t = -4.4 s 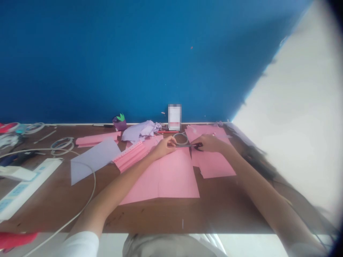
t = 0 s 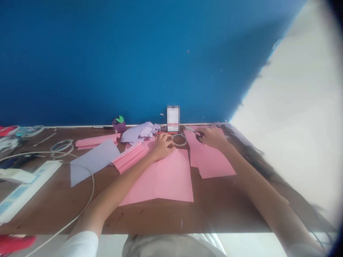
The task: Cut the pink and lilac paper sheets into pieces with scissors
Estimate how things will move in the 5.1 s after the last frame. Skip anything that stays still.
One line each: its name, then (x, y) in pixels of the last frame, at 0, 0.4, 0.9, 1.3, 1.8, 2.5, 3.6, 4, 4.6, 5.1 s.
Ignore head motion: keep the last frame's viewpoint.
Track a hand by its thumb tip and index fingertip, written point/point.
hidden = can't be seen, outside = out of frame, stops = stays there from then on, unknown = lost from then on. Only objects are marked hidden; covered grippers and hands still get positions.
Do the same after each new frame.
black-handled scissors: (195, 133) (192, 133) (187, 138) (189, 138) (188, 138) (187, 138) (189, 138) (188, 140) (185, 144) (186, 145)
small pink paper sheet: (174, 173) (175, 172) (183, 170) (183, 167) (178, 168) (175, 167) (175, 165) (173, 166) (169, 165) (169, 165)
left hand: (174, 148)/(173, 147) (175, 146)/(173, 147) (176, 144)/(177, 140) (170, 140)/(172, 140) (170, 141)/(171, 139) (170, 141)/(171, 142) (166, 136)/(168, 141) (172, 142)/(172, 143) stops
right hand: (201, 136)/(197, 133) (196, 138)/(193, 136) (187, 144)/(185, 141) (189, 143)/(188, 139) (188, 143)/(186, 140) (187, 143)/(185, 141) (188, 144)/(186, 139) (186, 145)/(185, 140) (190, 148)/(185, 148) (190, 148)/(185, 147)

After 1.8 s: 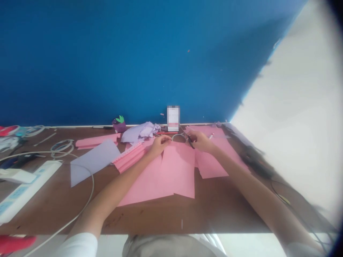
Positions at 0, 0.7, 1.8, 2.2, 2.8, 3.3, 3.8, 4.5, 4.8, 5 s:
black-handled scissors: (188, 138) (187, 138) (189, 138) (188, 140) (185, 144) stops
small pink paper sheet: (178, 168) (175, 167) (175, 165) (173, 166) (169, 165) stops
right hand: (188, 143)/(186, 140) (187, 143)/(185, 141) (188, 144)/(186, 139) (187, 145)/(185, 140) (190, 148)/(185, 148) (190, 148)/(185, 148) (191, 149)/(185, 148) (194, 149)/(186, 148) stops

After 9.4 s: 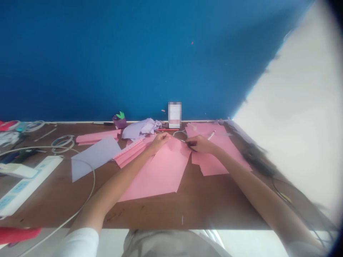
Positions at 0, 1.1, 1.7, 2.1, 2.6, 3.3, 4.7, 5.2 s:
small pink paper sheet: (168, 161) (168, 160) (167, 161) (167, 161) (167, 161) (168, 161) (171, 164) (174, 165)
left hand: (171, 137)/(170, 140) (171, 137)/(171, 139) (171, 137)/(170, 139) (171, 137)/(170, 139) (171, 137)/(170, 140) (171, 138)/(171, 140) (172, 139)/(173, 140) (169, 141)/(173, 134)
right hand: (192, 146)/(188, 148) (190, 147)/(187, 149) (189, 147)/(184, 146) (189, 147)/(183, 146) (189, 147)/(183, 145) (188, 146)/(182, 145) (189, 143)/(184, 138) (188, 143)/(184, 137)

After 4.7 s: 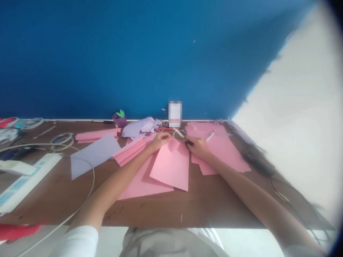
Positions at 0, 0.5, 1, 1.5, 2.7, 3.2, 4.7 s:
black-handled scissors: (184, 138) (186, 137) (182, 140) (182, 142) (183, 139) (190, 131) (194, 129)
small pink paper sheet: (171, 163) (174, 164) (174, 166) (175, 166) (176, 166) (176, 166) (183, 158)
left hand: (173, 138)/(173, 140) (169, 140)/(174, 133) (171, 134)/(171, 137) (168, 132)/(170, 135) (160, 129)/(162, 135) (162, 126)/(164, 126) (171, 135)/(171, 135)
right hand: (189, 142)/(184, 138) (188, 142)/(184, 136) (187, 144)/(183, 137) (188, 144)/(183, 137) (189, 143)/(184, 136) (191, 136)/(188, 132) (192, 134)/(191, 128)

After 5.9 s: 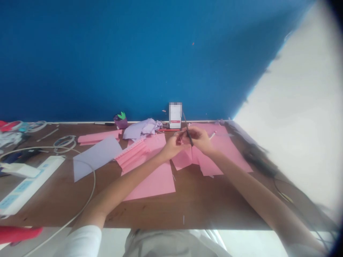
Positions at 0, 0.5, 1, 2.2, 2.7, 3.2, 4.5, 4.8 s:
black-handled scissors: (188, 133) (212, 122) (204, 127) (199, 134) (199, 135) (203, 139) stops
small pink paper sheet: (185, 155) (180, 141) (182, 137) (177, 141) (180, 148) (175, 139) (176, 137) (176, 136)
left hand: (191, 145)/(188, 132) (177, 130)/(179, 129) (168, 124)/(171, 120) (165, 126)/(167, 123) (170, 130)/(172, 128) (164, 123)/(165, 121) (164, 125)/(163, 122) (161, 124)/(159, 122)
right hand: (185, 140)/(184, 131) (205, 120)/(206, 116) (202, 127)/(200, 125) (207, 140)/(205, 139) (205, 140)/(199, 136) (171, 169)/(173, 167) (173, 158)/(165, 146) (182, 142)/(176, 139)

